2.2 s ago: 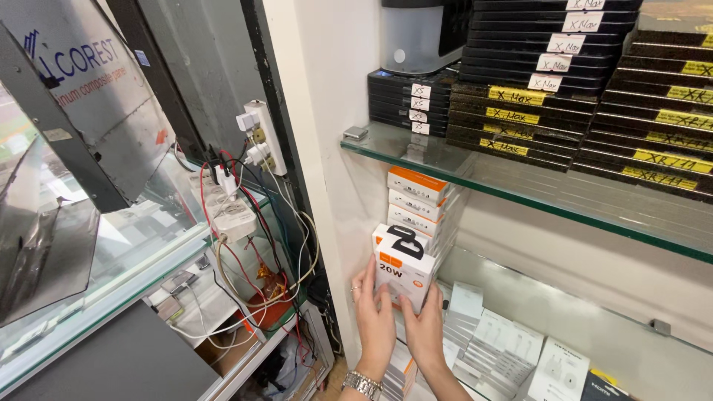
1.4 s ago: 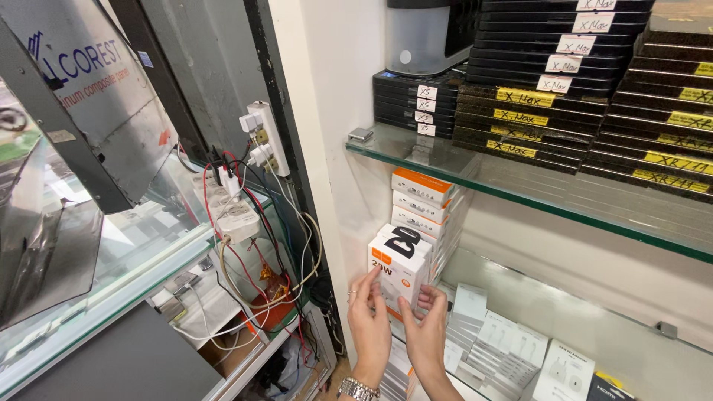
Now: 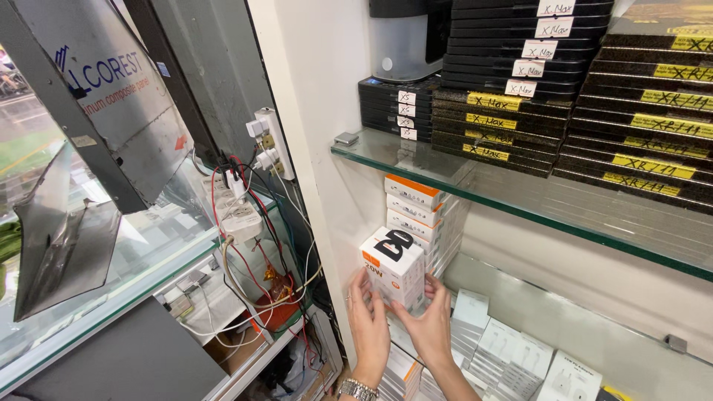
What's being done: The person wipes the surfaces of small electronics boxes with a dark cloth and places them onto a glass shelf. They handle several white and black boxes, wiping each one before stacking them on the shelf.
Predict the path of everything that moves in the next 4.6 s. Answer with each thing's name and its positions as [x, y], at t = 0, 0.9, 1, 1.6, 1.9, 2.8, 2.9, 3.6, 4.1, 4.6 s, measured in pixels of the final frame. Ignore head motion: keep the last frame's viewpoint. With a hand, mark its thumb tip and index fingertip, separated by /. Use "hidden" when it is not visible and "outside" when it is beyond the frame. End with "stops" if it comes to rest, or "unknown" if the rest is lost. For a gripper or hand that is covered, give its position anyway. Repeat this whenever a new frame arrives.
left hand: [375, 291]/[361, 267] [386, 291]/[373, 261] [384, 290]/[370, 261] [441, 322]/[439, 315] outside/[540, 400] unknown
right hand: [393, 305]/[432, 276] [395, 302]/[427, 278] [392, 303]/[428, 276] [466, 320]/[476, 308] outside unknown

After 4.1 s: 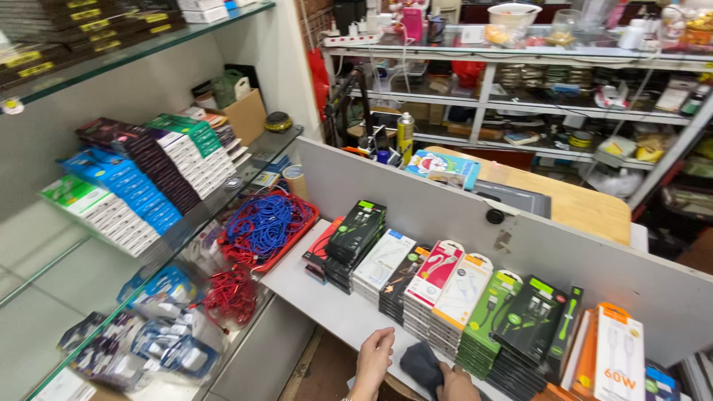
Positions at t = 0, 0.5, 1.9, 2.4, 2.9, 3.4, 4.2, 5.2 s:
dark grey cloth: [423, 366] [347, 308] [332, 269] [310, 257] [289, 250] [274, 256] [281, 242] [347, 252]
red cable box: [324, 241] [324, 241] [355, 247] [309, 228] [287, 243] [291, 269] [306, 279] [360, 328]
left hand: [391, 334]/[394, 332] [314, 291]/[303, 286] [328, 259]/[327, 266] [300, 253]/[296, 252] [295, 263]/[294, 264] [271, 269]/[295, 265] [297, 289]/[297, 279] [347, 315]/[339, 310]
right hand: [440, 390]/[439, 361] [367, 305]/[363, 299] [349, 268]/[361, 271] [328, 250]/[331, 255] [292, 253]/[302, 233] [288, 267]/[284, 242] [300, 247]/[297, 227] [361, 249]/[358, 237]

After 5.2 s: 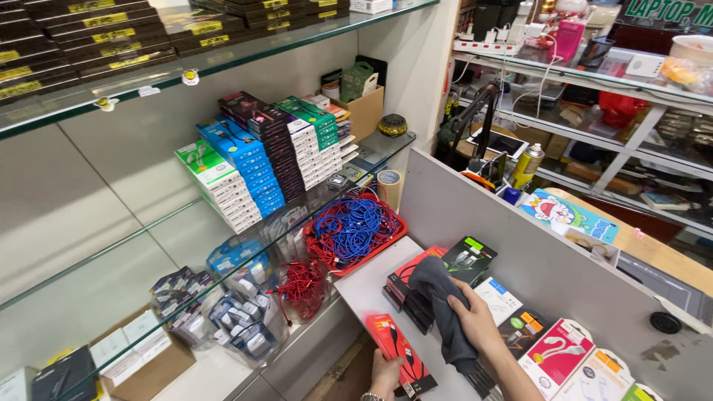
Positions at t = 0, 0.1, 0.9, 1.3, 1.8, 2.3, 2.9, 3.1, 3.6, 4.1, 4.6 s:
dark grey cloth: [443, 310] [443, 313] [420, 264] [447, 273] [443, 273] [396, 264] [475, 281] [485, 280] [460, 290] [479, 304] [465, 327]
red cable box: [418, 266] [418, 266] [418, 266] [415, 258] [411, 246] [400, 225] [444, 321] [444, 322] [430, 310] [445, 302] [428, 299]
left hand: [404, 355]/[395, 344] [409, 355]/[394, 340] [393, 293]/[376, 271] [410, 306]/[397, 276] [403, 283]/[394, 273] [377, 250]/[399, 249] [443, 320]/[445, 297] [447, 332]/[447, 305] [427, 333]/[426, 307] [444, 326]/[439, 297] [432, 291]/[429, 279]
right hand: [448, 298]/[446, 281] [450, 301]/[448, 284] [430, 250]/[434, 243] [461, 258]/[463, 258] [455, 260]/[455, 257] [391, 282]/[393, 253] [469, 284]/[481, 262] [481, 281]/[492, 261] [469, 287]/[472, 275] [478, 300]/[485, 284] [468, 313]/[474, 291]

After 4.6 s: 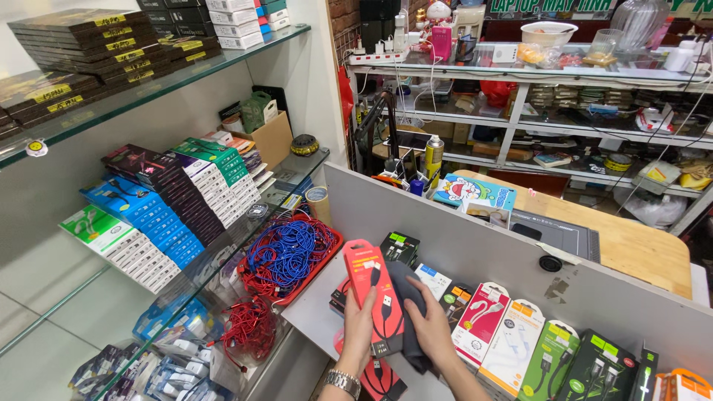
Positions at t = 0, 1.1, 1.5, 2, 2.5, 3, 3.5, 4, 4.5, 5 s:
dark grey cloth: [408, 312] [409, 320] [414, 327] [415, 329] [424, 269] [388, 313] [388, 286] [421, 293] [422, 302] [387, 255]
red cable box: [373, 296] [378, 372] [374, 366] [374, 366] [374, 366] [374, 366] [374, 366] [374, 366] hidden hidden
red cable box: [342, 292] [342, 292] [355, 268] [365, 269] [333, 247] [358, 269] [374, 300] [375, 317] [371, 353] [368, 355]
left hand: [372, 288]/[369, 277] [361, 355]/[338, 349] [352, 303]/[334, 294] [359, 300]/[353, 299] [350, 286]/[343, 264] [361, 278]/[378, 280] [385, 311]/[385, 293] [374, 317]/[368, 302] [356, 351]/[348, 347] [349, 291]/[336, 289]
right hand: [407, 299]/[410, 277] [415, 309]/[421, 296] [422, 292]/[440, 265] [429, 313]/[450, 288] [436, 259]/[445, 252] [387, 290]/[387, 262] [384, 275]/[390, 253] [419, 267]/[427, 249] [418, 279]/[427, 267] [388, 266]/[393, 238]

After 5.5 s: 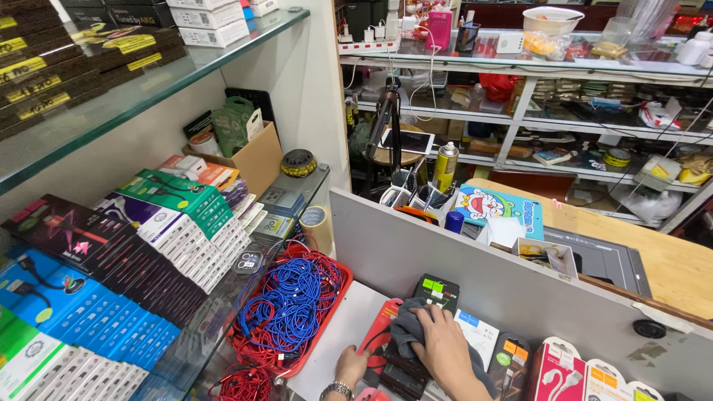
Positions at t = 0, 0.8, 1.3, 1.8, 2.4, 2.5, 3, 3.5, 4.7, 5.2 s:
dark grey cloth: [418, 332] [426, 333] [477, 377] outside [510, 383] [505, 366] [503, 380] stops
red cable box: [379, 332] [361, 307] [463, 385] outside outside outside outside outside outside outside
black and blue cable box: hidden hidden [402, 298] [435, 346] [399, 362] [390, 358] [384, 385] outside outside outside
left hand: [371, 348]/[354, 344] [358, 323]/[353, 313] [445, 370]/[425, 326] [464, 399]/[440, 361] outside/[423, 375] outside/[420, 381] [382, 383]/[383, 368] outside/[357, 391] [384, 397]/[391, 392] outside/[361, 399]
right hand: [413, 347]/[412, 307] [425, 327]/[429, 300] [446, 348]/[457, 299] [479, 346]/[485, 307] [492, 321]/[499, 299] [479, 325]/[510, 292] [459, 349]/[453, 334] outside/[392, 382] outside outside

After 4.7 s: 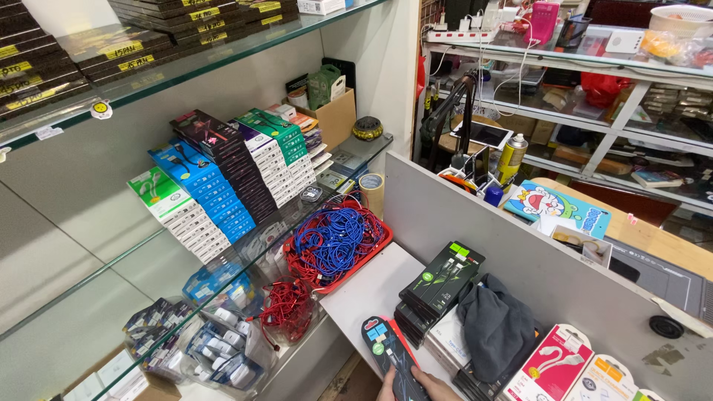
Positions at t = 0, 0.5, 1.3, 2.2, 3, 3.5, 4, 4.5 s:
red cable box: [405, 343] [382, 322] outside outside outside outside outside outside
black and blue cable box: [393, 356] [370, 345] [224, 400] outside outside outside outside outside
left hand: [397, 346]/[405, 348] [356, 341]/[376, 336] outside outside outside outside outside outside
right hand: [405, 358]/[406, 371] [387, 344]/[382, 353] [243, 393]/outside outside outside outside outside outside

